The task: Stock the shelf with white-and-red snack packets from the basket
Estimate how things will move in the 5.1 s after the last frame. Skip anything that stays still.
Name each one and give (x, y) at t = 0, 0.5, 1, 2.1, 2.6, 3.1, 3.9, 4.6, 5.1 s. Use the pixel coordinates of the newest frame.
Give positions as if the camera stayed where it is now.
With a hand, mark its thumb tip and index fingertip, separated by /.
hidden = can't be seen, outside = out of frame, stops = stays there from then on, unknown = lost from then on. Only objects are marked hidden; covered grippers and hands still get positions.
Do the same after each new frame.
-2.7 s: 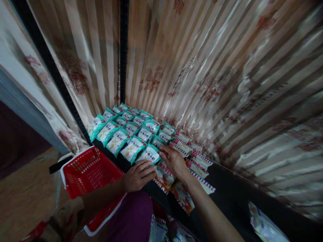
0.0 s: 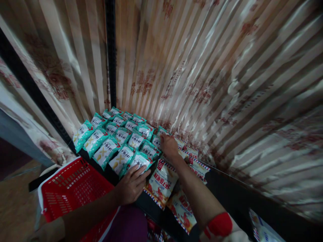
left hand: (144, 187)/(147, 181) (145, 188)/(147, 181) (144, 187)/(147, 182) (145, 187)/(147, 182) (145, 187)/(148, 181) (145, 187)/(147, 182) (142, 186)/(150, 177) (140, 184)/(150, 177) (144, 189)/(154, 183)
right hand: (162, 138)/(161, 139) (157, 139)/(159, 138) (158, 137)/(158, 138) (163, 134)/(164, 131) (162, 134)/(163, 132) (160, 133)/(161, 133) (166, 181)/(164, 169) (156, 206)/(157, 191) (157, 204)/(160, 188)

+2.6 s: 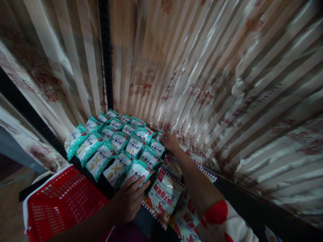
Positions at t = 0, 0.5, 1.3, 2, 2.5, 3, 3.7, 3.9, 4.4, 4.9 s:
white-and-red snack packet: (164, 197) (164, 197) (164, 197) (164, 197) (162, 196) (164, 192) (160, 186) (160, 185) (158, 187) (158, 188)
left hand: (143, 202)/(146, 194) (143, 202)/(146, 195) (140, 201)/(149, 190) (137, 199)/(149, 191) (142, 205)/(153, 198) (154, 214)/(162, 203) (153, 211)/(161, 201) (153, 211)/(160, 202) (153, 212)/(162, 203) (155, 215)/(164, 205)
right hand: (162, 139)/(163, 136) (160, 138)/(161, 137) (168, 200)/(164, 184) (156, 228)/(157, 207) (157, 225)/(160, 203) (168, 206)/(175, 190) (172, 186)/(176, 177) (172, 185)/(177, 176) (175, 171)/(184, 165) (177, 166)/(186, 164)

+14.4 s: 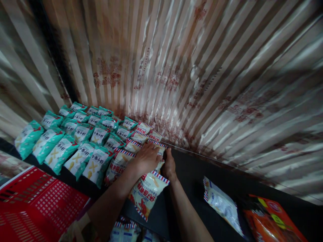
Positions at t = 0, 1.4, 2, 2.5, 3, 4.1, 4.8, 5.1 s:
left hand: (161, 155)/(161, 154) (143, 144)/(147, 143) (145, 154)/(146, 155) (146, 157)/(145, 156) (145, 155)/(145, 155) (143, 154)/(143, 153) stops
right hand: (169, 148)/(160, 150) (174, 166)/(160, 165) (172, 165)/(159, 165) (171, 168)/(159, 167) (169, 168)/(156, 168) (168, 170)/(153, 171) (144, 200)/(157, 185) (147, 200)/(160, 187)

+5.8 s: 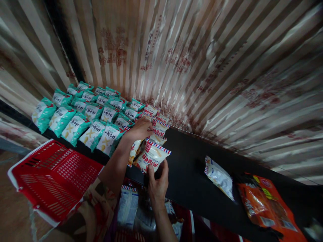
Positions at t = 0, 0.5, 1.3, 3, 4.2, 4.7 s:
white-and-red snack packet: (134, 151) (129, 145) (127, 147) stops
left hand: (151, 132)/(151, 132) (130, 166)/(135, 157) (137, 179)/(137, 162) (137, 183)/(138, 167) (153, 218)/(161, 209) (149, 237)/(154, 227)
right hand: (151, 166)/(163, 158) (150, 165)/(164, 157) (148, 165)/(161, 155) (152, 161)/(158, 150) (165, 200)/(164, 182) (165, 231)/(159, 217)

